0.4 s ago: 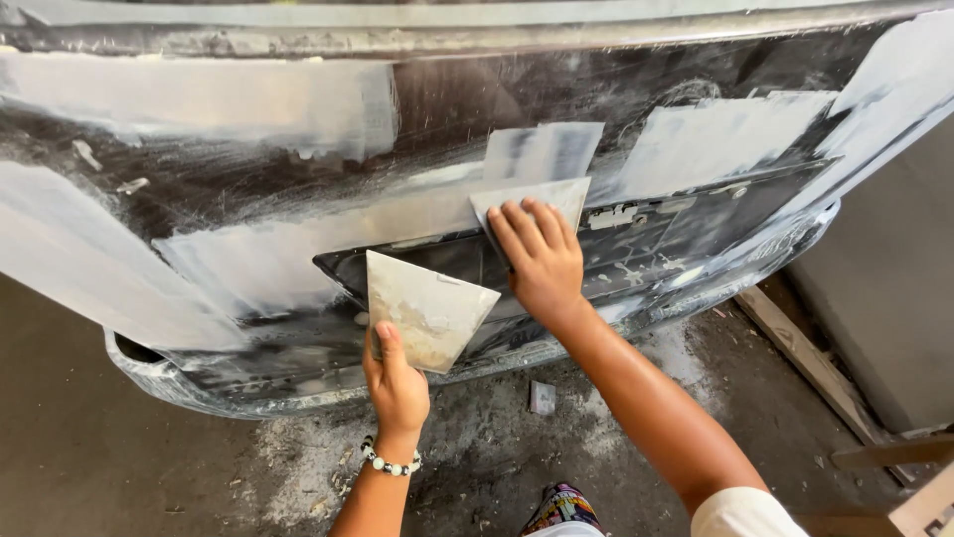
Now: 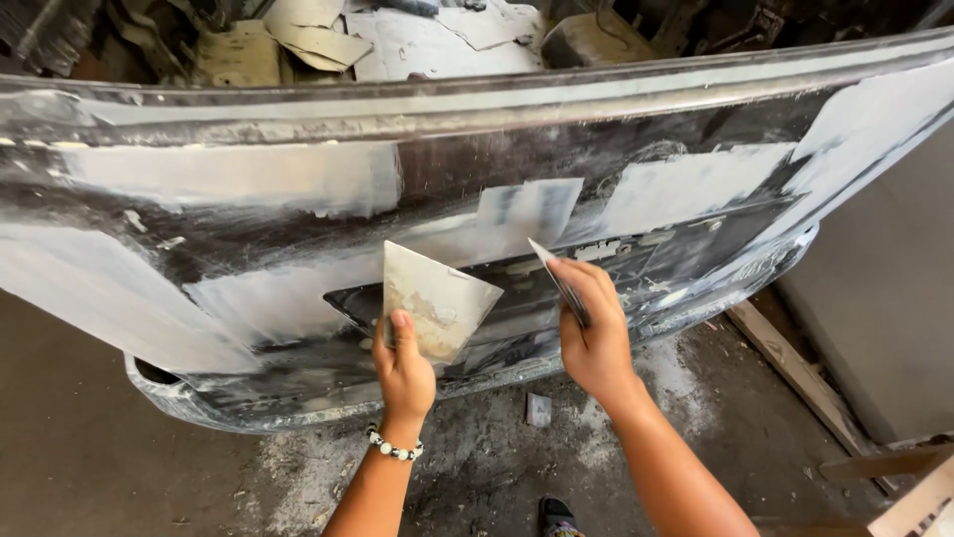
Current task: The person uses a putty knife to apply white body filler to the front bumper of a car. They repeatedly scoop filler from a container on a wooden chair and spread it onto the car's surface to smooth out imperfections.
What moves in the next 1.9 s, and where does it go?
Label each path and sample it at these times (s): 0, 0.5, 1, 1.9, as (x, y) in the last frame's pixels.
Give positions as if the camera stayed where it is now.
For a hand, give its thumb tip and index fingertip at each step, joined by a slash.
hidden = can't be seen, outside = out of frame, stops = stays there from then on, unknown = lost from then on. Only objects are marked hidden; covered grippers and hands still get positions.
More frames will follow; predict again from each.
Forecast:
stained wide putty scraper: (435, 298) (464, 293) (487, 293) (489, 310)
metal putty knife blade: (559, 280) (528, 305) (531, 302) (602, 224)
left hand: (398, 316)/(424, 320) (443, 313)/(447, 279) (475, 315)/(480, 282) (468, 325)/(473, 295)
right hand: (572, 309)/(554, 264) (537, 325)/(519, 283) (544, 331)/(526, 284) (602, 266)/(586, 221)

